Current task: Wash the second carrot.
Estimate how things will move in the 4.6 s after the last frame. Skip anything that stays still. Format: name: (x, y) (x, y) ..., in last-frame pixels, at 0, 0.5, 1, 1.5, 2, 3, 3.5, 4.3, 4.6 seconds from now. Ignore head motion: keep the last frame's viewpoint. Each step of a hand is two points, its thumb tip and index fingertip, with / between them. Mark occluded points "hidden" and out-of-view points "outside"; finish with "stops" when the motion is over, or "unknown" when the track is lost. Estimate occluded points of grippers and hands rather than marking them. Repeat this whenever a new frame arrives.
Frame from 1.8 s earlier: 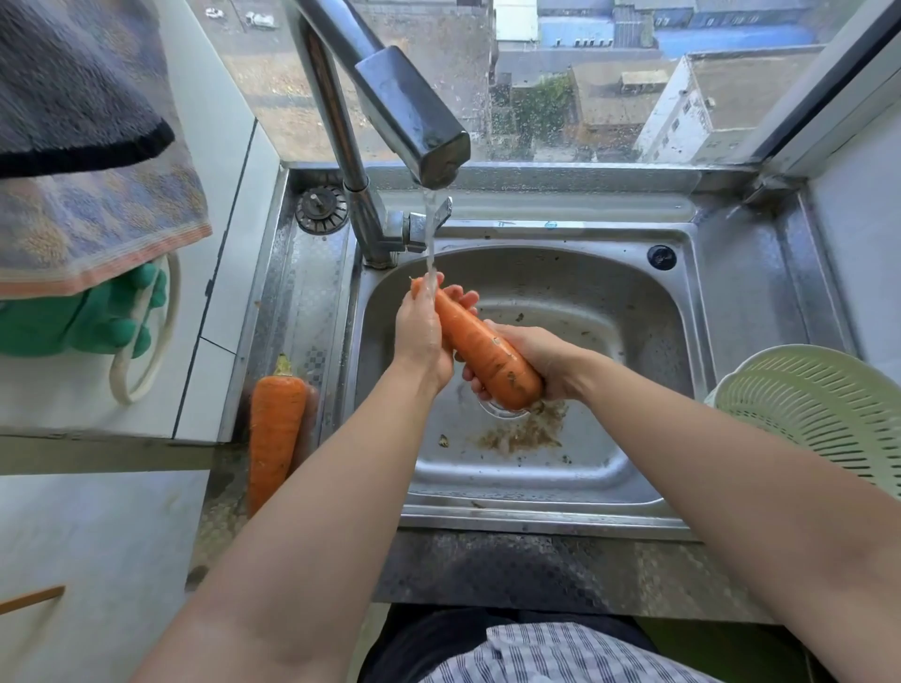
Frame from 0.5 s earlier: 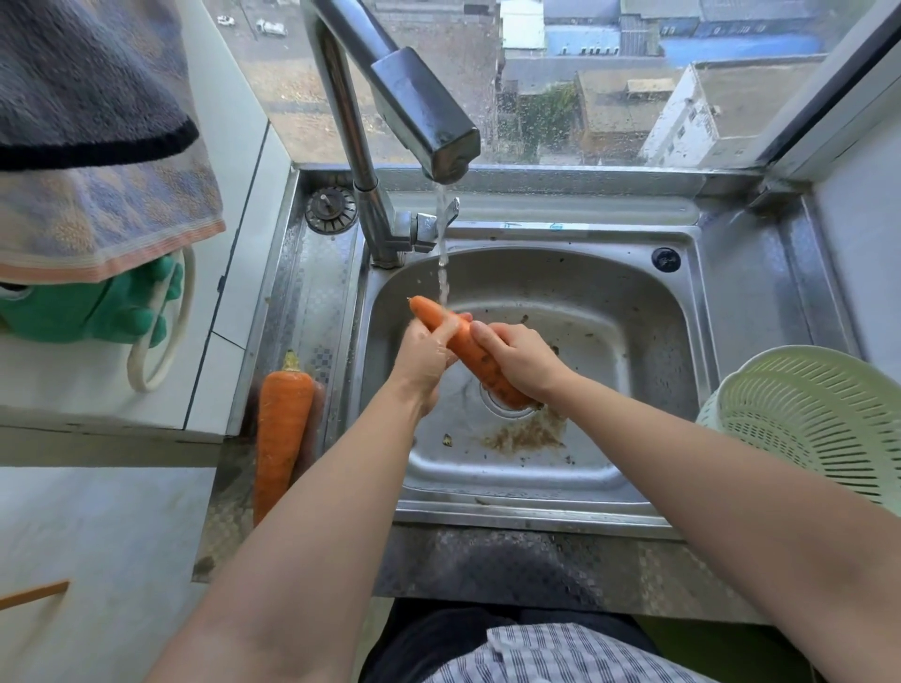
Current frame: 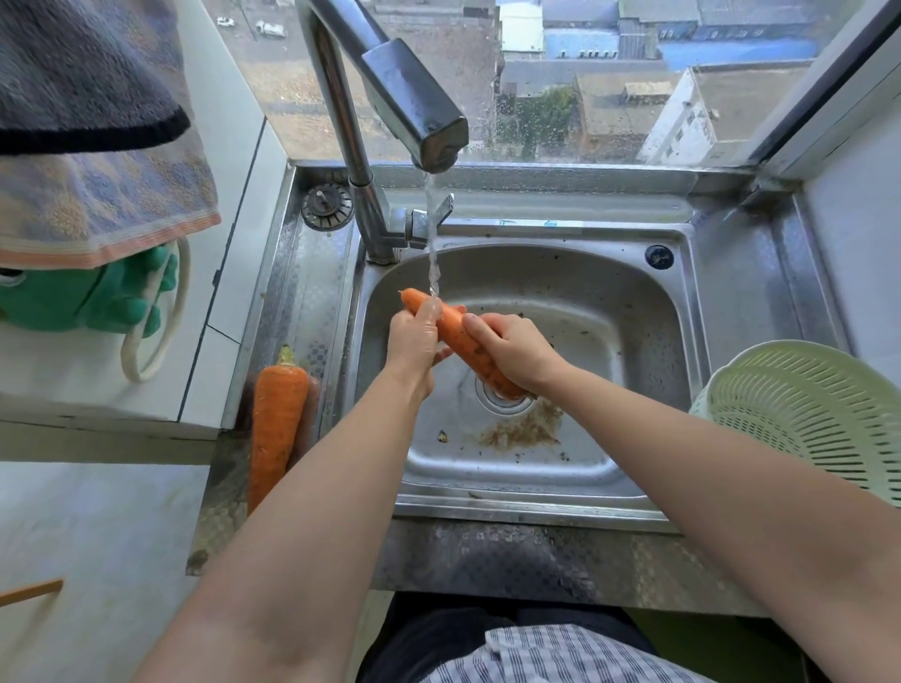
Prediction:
long smooth orange carrot: (466, 342) (464, 348) (473, 352) (486, 352) (487, 357) (488, 352) (436, 332) (433, 307) (429, 304)
left hand: (440, 301)/(446, 306) (424, 288)/(441, 310) (403, 289)/(427, 296) (434, 279)/(446, 284) (433, 293)/(444, 293) (441, 286)/(458, 296) (406, 289)/(445, 302) (394, 265)/(418, 272) (388, 261)/(417, 273)
right hand: (466, 315)/(464, 343) (461, 318)/(463, 350) (470, 316)/(460, 362) (481, 317)/(461, 365) (482, 323)/(464, 371) (481, 324)/(461, 370) (440, 338)/(424, 325) (439, 307)/(424, 297) (440, 318)/(420, 309)

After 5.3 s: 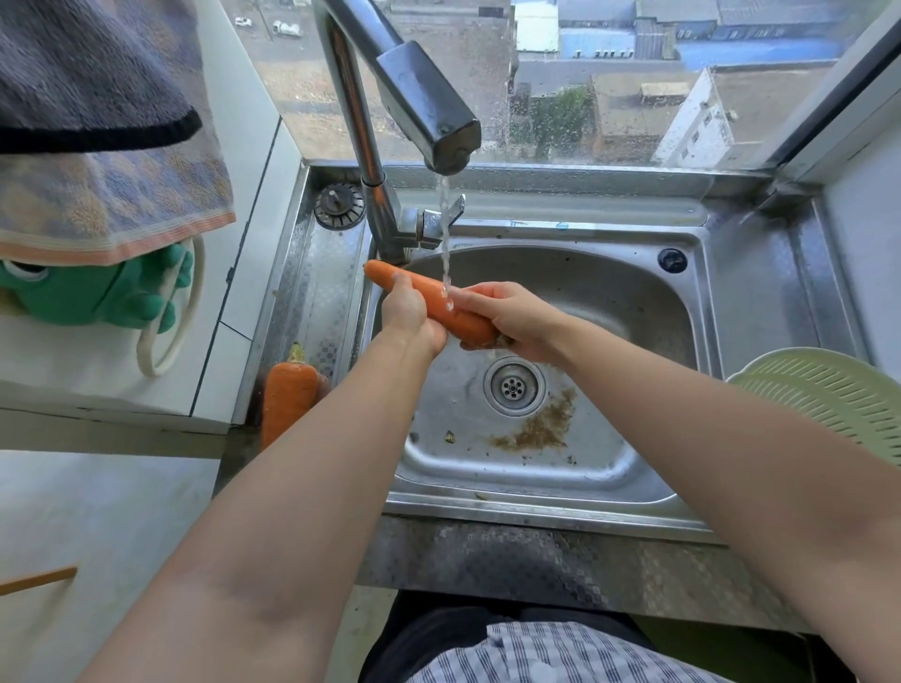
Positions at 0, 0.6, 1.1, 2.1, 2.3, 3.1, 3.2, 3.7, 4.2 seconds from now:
long smooth orange carrot: (434, 304) (417, 309) (426, 310) (440, 313) (440, 312) (447, 324) (441, 317) (437, 294) (437, 299)
left hand: (400, 269)/(422, 284) (373, 277)/(396, 295) (390, 274)/(425, 281) (400, 272)/(435, 281) (401, 272)/(433, 280) (435, 268)/(455, 293) (420, 270)/(438, 291) (453, 275)/(447, 297) (455, 281)/(440, 304)
right hand: (449, 297)/(443, 307) (435, 307)/(423, 310) (421, 298)/(429, 322) (437, 308)/(440, 333) (442, 308)/(444, 330) (441, 298)/(432, 332) (445, 323)/(432, 335) (444, 349)/(454, 297) (447, 355)/(456, 302)

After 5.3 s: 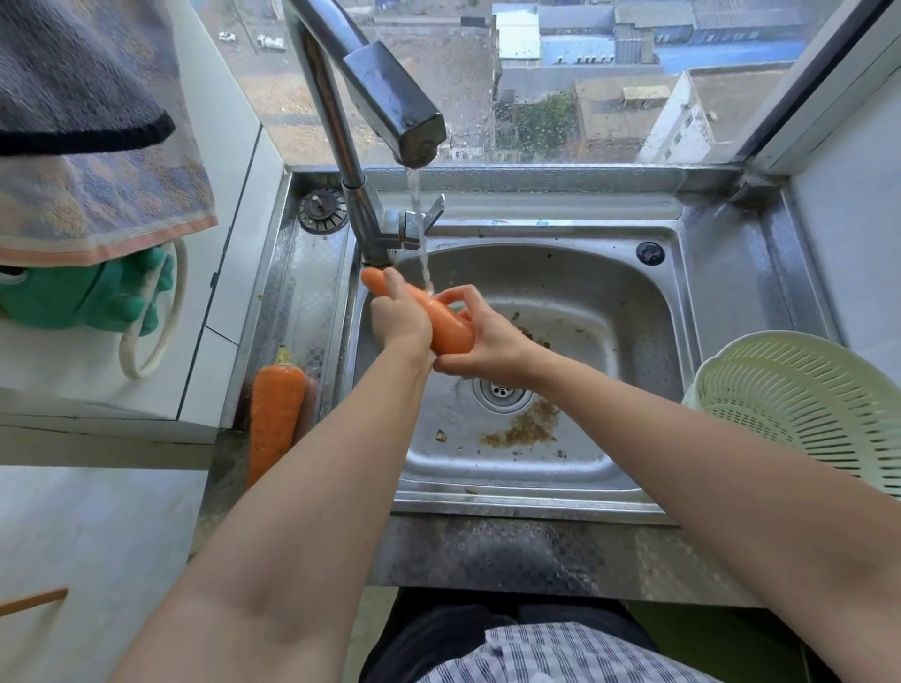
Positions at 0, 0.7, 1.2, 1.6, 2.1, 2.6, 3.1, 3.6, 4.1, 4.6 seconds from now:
long smooth orange carrot: (422, 311) (433, 312) (402, 292) (390, 302) (370, 308) (372, 307) (387, 287) (402, 293) (423, 288) (415, 294)
left hand: (393, 270)/(409, 293) (404, 261)/(421, 281) (379, 262)/(404, 270) (359, 277)/(370, 296) (335, 290)/(348, 309) (336, 291)/(348, 312) (410, 275)/(412, 290) (394, 276)/(424, 280) (441, 279)/(439, 304) (385, 273)/(404, 291)
right hand: (438, 363)/(439, 303) (447, 290)/(435, 315) (426, 316)/(425, 296) (422, 298)/(424, 292) (413, 293)/(406, 293) (412, 308)/(414, 290) (410, 298)/(417, 294) (423, 283)/(427, 292) (452, 272)/(450, 295) (447, 279)/(446, 298)

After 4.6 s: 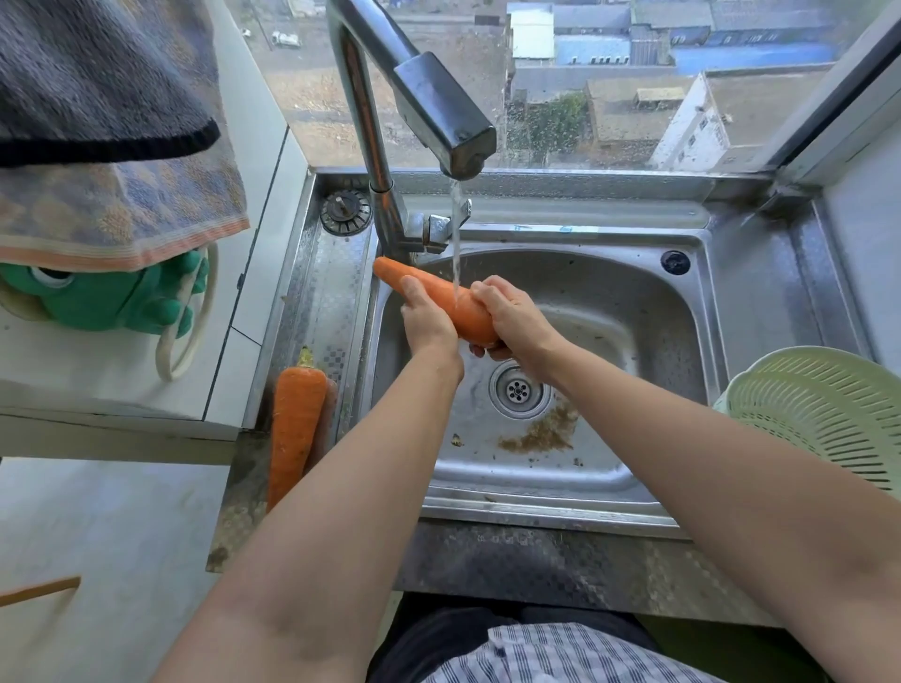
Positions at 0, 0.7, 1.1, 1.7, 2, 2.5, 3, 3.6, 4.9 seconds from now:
long smooth orange carrot: (439, 300) (414, 299) (408, 305) (425, 308) (444, 316) (438, 331) (438, 338) (432, 339) (442, 343)
left hand: (410, 278)/(426, 295) (407, 276)/(419, 295) (393, 279)/(409, 296) (413, 294)/(422, 301) (424, 310)/(448, 342) (466, 346)/(444, 327) (462, 361)/(435, 333) (459, 358)/(431, 327) (468, 350)/(446, 327)
right hand: (472, 286)/(471, 305) (443, 318)/(441, 302) (455, 301)/(437, 293) (487, 273)/(455, 288) (452, 293)/(453, 277) (467, 292)/(439, 288) (448, 295)/(453, 302) (461, 280)/(453, 303) (440, 297)/(437, 291)

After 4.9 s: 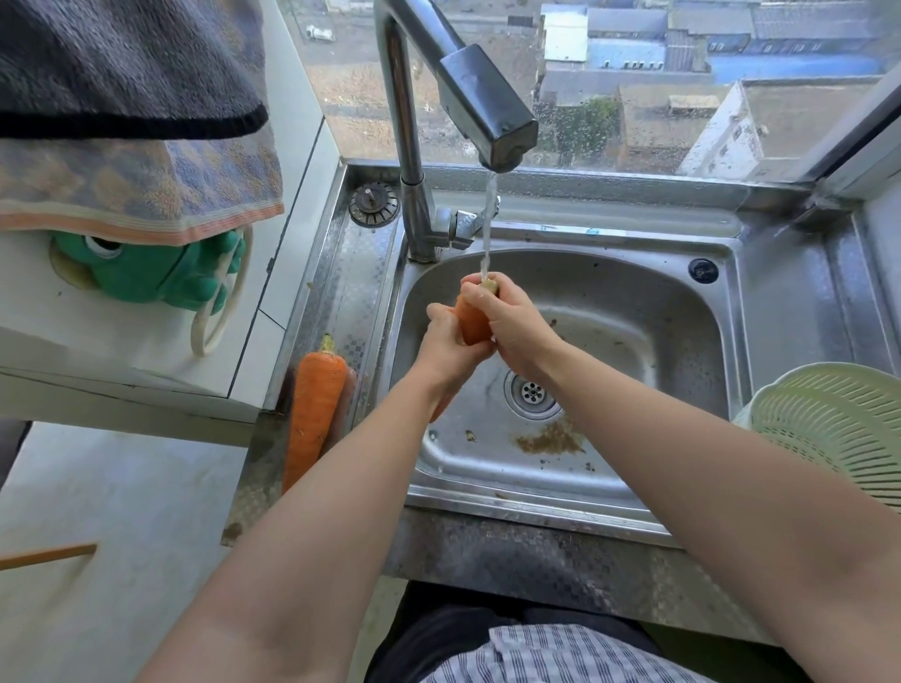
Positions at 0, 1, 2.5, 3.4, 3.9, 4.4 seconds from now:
long smooth orange carrot: (463, 338) (481, 354) (475, 338) (468, 342) (465, 319) (502, 312)
left hand: (489, 346)/(467, 323) (504, 348)/(492, 330) (500, 355)/(460, 321) (475, 270)/(483, 309) (460, 264)/(445, 272) (513, 262)/(486, 290)
right hand: (464, 292)/(462, 285) (487, 293)/(473, 283) (482, 299)/(465, 290) (507, 276)/(475, 299) (476, 273)/(451, 339) (515, 281)/(494, 346)

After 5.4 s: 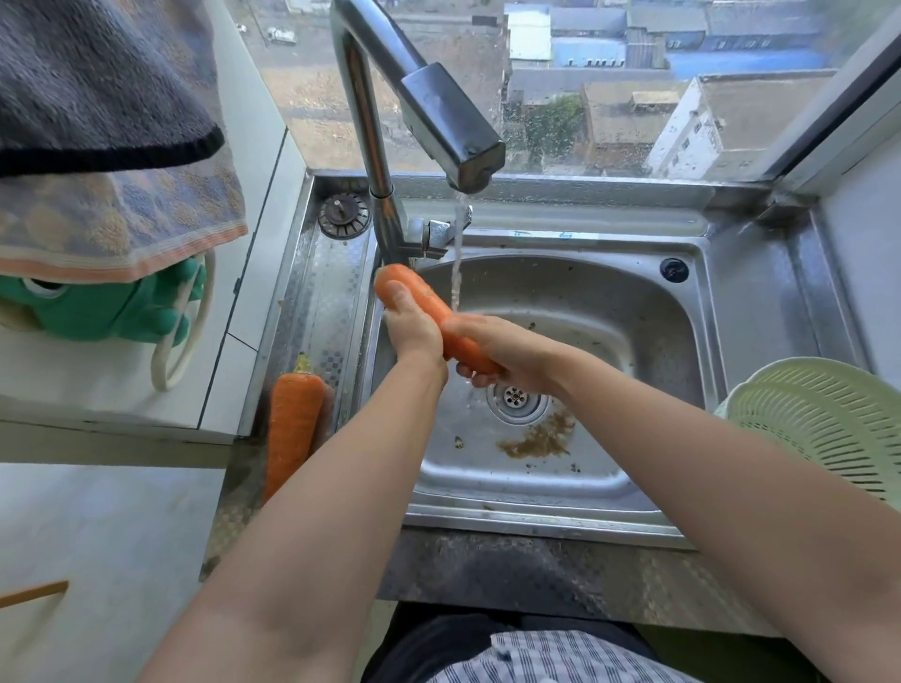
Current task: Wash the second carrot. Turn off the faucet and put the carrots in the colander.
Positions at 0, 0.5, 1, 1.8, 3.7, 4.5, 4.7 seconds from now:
long smooth orange carrot: (435, 317) (441, 313) (404, 332) (334, 351) (334, 351) (350, 364) (361, 358)
thick orange carrot with green stem stub: (291, 434) (291, 434) (291, 434) (264, 454) hidden (288, 430) (286, 423)
chrome faucet lever handle: (459, 227) (459, 227) (459, 227) (459, 227) (443, 218) stops
left hand: (390, 280)/(413, 299) (429, 282)/(423, 305) (331, 371)/(331, 355) (312, 379)/(317, 365) (408, 238)/(367, 212) (306, 453)/(262, 449) (297, 438)/(271, 443)
right hand: (444, 319)/(438, 345) (452, 313)/(452, 346) (407, 342)/(408, 373) (354, 386)/(359, 366) (431, 239)/(455, 223) (303, 399)/(352, 346) (321, 372)/(347, 366)

